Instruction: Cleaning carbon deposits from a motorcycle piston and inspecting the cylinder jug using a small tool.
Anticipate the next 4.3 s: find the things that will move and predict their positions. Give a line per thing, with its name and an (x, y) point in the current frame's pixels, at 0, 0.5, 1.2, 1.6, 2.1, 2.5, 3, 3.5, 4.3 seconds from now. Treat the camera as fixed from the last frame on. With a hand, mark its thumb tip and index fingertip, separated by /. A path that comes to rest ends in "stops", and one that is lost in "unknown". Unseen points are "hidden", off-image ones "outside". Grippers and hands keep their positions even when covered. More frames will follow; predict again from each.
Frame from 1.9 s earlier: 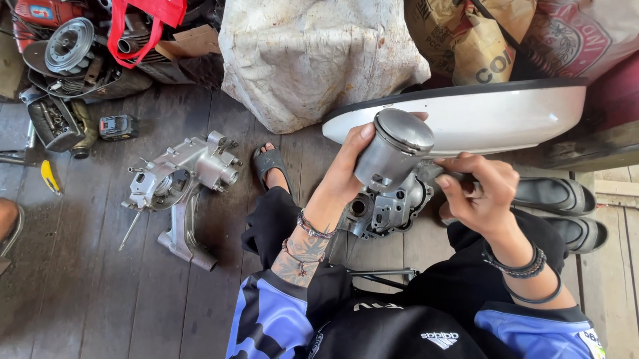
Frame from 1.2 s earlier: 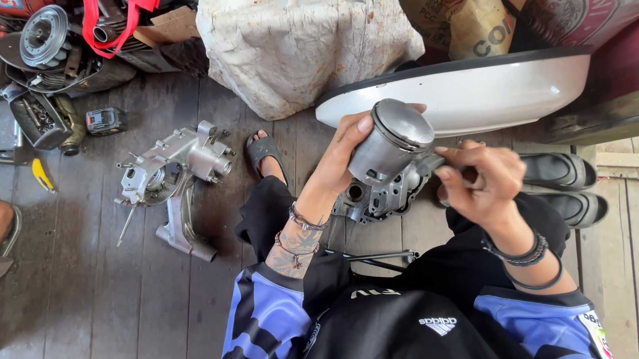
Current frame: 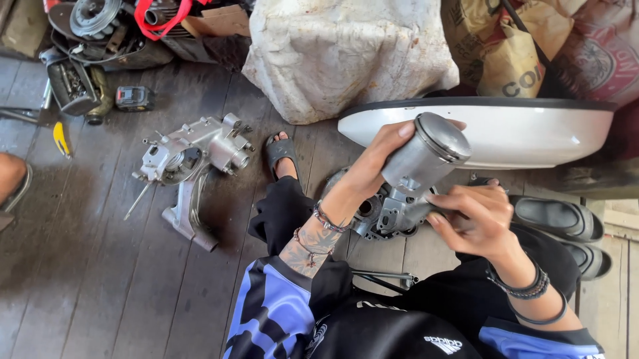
silver metal piston: (426, 154) (432, 155) (430, 155) (427, 153) (429, 154) (433, 158) (425, 148) (423, 154) (276, 289)
small gray cleaning brush: (437, 208) (489, 186) (473, 189) (448, 197) (462, 192) (473, 189) (461, 201) (478, 181) (343, 275)
left hand: (423, 124)/(456, 133) (424, 132)/(463, 133) (422, 131)/(459, 133) (421, 128)/(458, 130) (423, 131)/(460, 132) (428, 131)/(459, 139) (428, 140)/(453, 124) (437, 152)/(452, 132) (269, 291)/(286, 254)
right hand: (429, 212)/(432, 203) (482, 187)/(494, 179) (469, 196)/(480, 183) (443, 205)/(454, 195) (456, 201)/(472, 192) (469, 195)/(479, 183) (454, 205)/(461, 192) (469, 181)/(481, 179) (340, 285)/(344, 266)

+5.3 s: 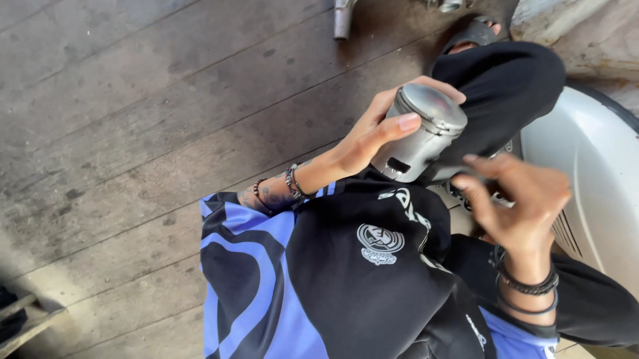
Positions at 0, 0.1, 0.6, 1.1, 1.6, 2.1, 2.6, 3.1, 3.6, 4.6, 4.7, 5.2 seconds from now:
silver metal piston: (419, 133) (409, 137) (404, 126) (408, 130) (422, 142) (426, 145) (430, 143) (425, 139) (426, 139) (428, 142) (426, 141) (423, 136)
small gray cleaning brush: (459, 174) (482, 151) (453, 172) (448, 178) (475, 174) (467, 185) (470, 183) (452, 186) (463, 181) (481, 177) (471, 182) (458, 181)
left hand: (418, 122)/(456, 104) (404, 129)/(448, 103) (394, 133)/(444, 83) (395, 125)/(454, 96) (417, 144)/(463, 107) (421, 148)/(470, 121) (429, 151)/(472, 112) (418, 147)/(469, 102) (422, 145)/(467, 109) (421, 154)/(472, 111) (420, 151)/(467, 108) (416, 145)/(463, 103)
right hand: (454, 178)/(470, 165) (473, 156)/(487, 149) (440, 173)/(451, 168) (439, 183)/(450, 171) (470, 179)/(478, 172) (463, 190)/(471, 181) (463, 186)/(472, 185) (439, 187)/(450, 182) (457, 186)/(465, 179) (475, 183)/(482, 173) (462, 185)/(470, 178) (452, 185)/(458, 180)

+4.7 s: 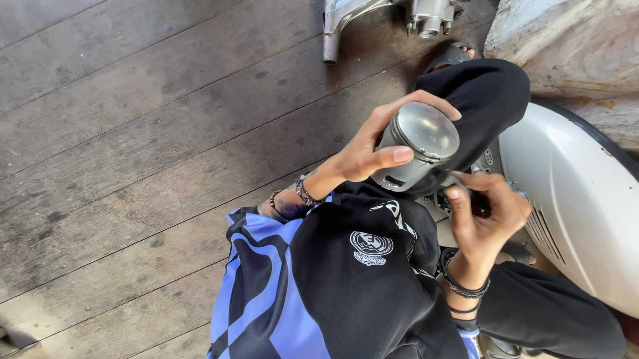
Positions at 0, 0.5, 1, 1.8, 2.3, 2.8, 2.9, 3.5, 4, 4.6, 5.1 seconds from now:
silver metal piston: (416, 146) (413, 141) (407, 136) (420, 143) (422, 148) (423, 149) (420, 145) (424, 156) (424, 154) stops
small gray cleaning brush: (458, 185) (446, 185) (436, 185) (448, 191) (451, 190) (450, 192) (434, 195) (459, 192) (466, 188) (464, 188) (442, 197)
left hand: (412, 153)/(451, 116) (408, 148)/(447, 111) (402, 143)/(440, 103) (419, 150)/(454, 110) (419, 156)/(456, 118) (418, 160)/(462, 116) (418, 161)/(457, 114) (422, 174)/(463, 127) (421, 173)/(466, 127) (419, 168)/(468, 119) (417, 165)/(464, 118)
right hand: (450, 188)/(457, 182) (441, 189)/(446, 185) (431, 187)/(439, 184) (446, 192)/(449, 192) (447, 194)/(452, 192) (440, 192)/(446, 188) (428, 196)/(435, 193) (454, 195)/(456, 188) (458, 192)/(463, 187) (458, 189)/(463, 184) (434, 195)/(443, 193)

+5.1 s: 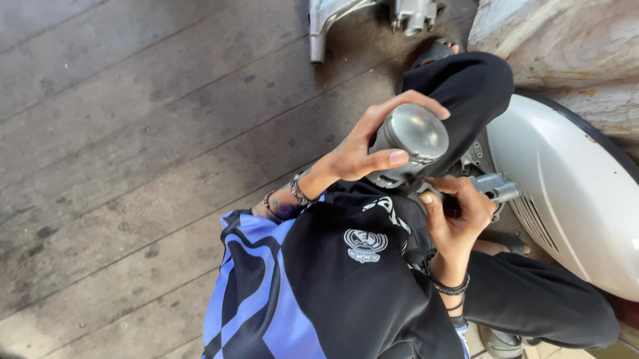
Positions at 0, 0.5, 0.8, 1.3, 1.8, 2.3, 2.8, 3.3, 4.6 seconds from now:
silver metal piston: (407, 145) (404, 140) (405, 136) (406, 136) (406, 140) (407, 139) (413, 152) (423, 157) (522, 178)
small gray cleaning brush: (429, 189) (425, 188) (422, 187) (421, 185) (434, 180) (436, 179) (444, 187) (455, 190) (510, 226)
left hand: (401, 159)/(444, 111) (401, 156)/(438, 108) (407, 149)/(440, 100) (407, 148)/(436, 104) (408, 153)/(438, 108) (407, 152)/(438, 106) (410, 166)/(451, 122) (422, 170)/(462, 131) (523, 197)/(553, 164)
right hand: (421, 188)/(430, 186) (414, 185)/(422, 184) (413, 185)/(421, 181) (411, 183)/(419, 182) (426, 179)/(433, 174) (431, 180)/(435, 175) (435, 190)/(443, 183) (450, 191)/(451, 190) (501, 220)/(502, 213)

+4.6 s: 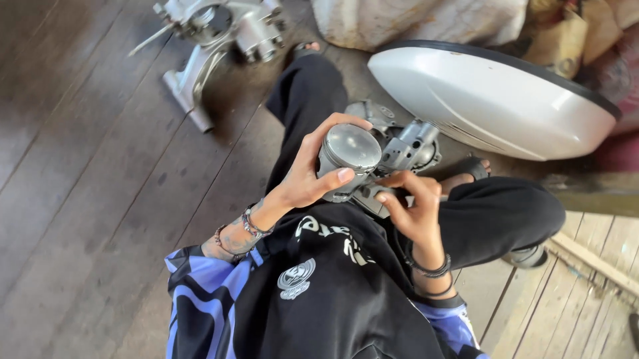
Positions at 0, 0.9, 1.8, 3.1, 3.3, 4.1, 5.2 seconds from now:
silver metal piston: (348, 160) (512, 59) (514, 62) (499, 76) (495, 72) (457, 93) (489, 80)
small gray cleaning brush: (387, 191) (543, 88) (552, 93) (585, 97) (567, 97) (575, 114) (517, 114)
left hand: (352, 178)/(369, 130) (533, 23)/(543, 45) (526, 39)/(537, 63) (508, 47)/(507, 75) (504, 40)/(508, 67) (472, 40)/(488, 86) (500, 47)/(516, 71)
right hand: (373, 194)/(380, 183) (528, 89)/(547, 81) (527, 94)/(534, 99) (538, 92)/(552, 91) (527, 99)/(537, 90) (537, 109)/(545, 103) (510, 112)/(512, 110)

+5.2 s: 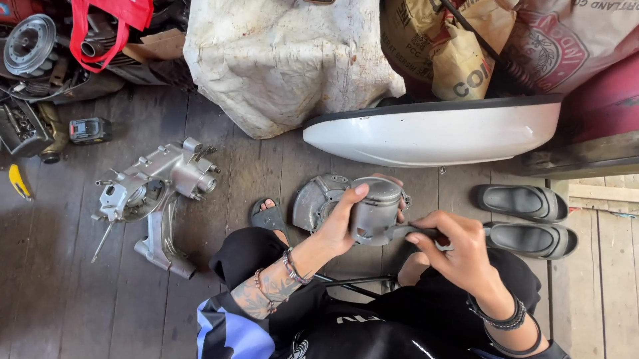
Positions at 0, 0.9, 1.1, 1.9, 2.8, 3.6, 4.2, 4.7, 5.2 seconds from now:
silver metal piston: (375, 210) (374, 220) (379, 219) (377, 217) (374, 221) (374, 220) (377, 221) (377, 226) (379, 228)
small gray cleaning brush: (419, 231) (413, 246) (420, 244) (419, 243) (406, 249) (411, 246) (411, 251) (422, 248) (426, 246)
left hand: (366, 184)/(400, 180) (388, 203)/(369, 192) (391, 203)/(374, 190) (387, 201)/(374, 191) (394, 199)/(377, 180) (393, 206)/(390, 182) (388, 202)/(387, 186) (393, 208)/(387, 191) (392, 209)/(388, 190)
right hand: (411, 232)/(413, 226) (397, 243)/(407, 240) (401, 243)/(411, 239) (402, 241)/(413, 239) (392, 248)/(403, 245) (399, 248)/(410, 242) (398, 253)/(410, 246) (410, 248)/(420, 241) (412, 247)/(423, 239)

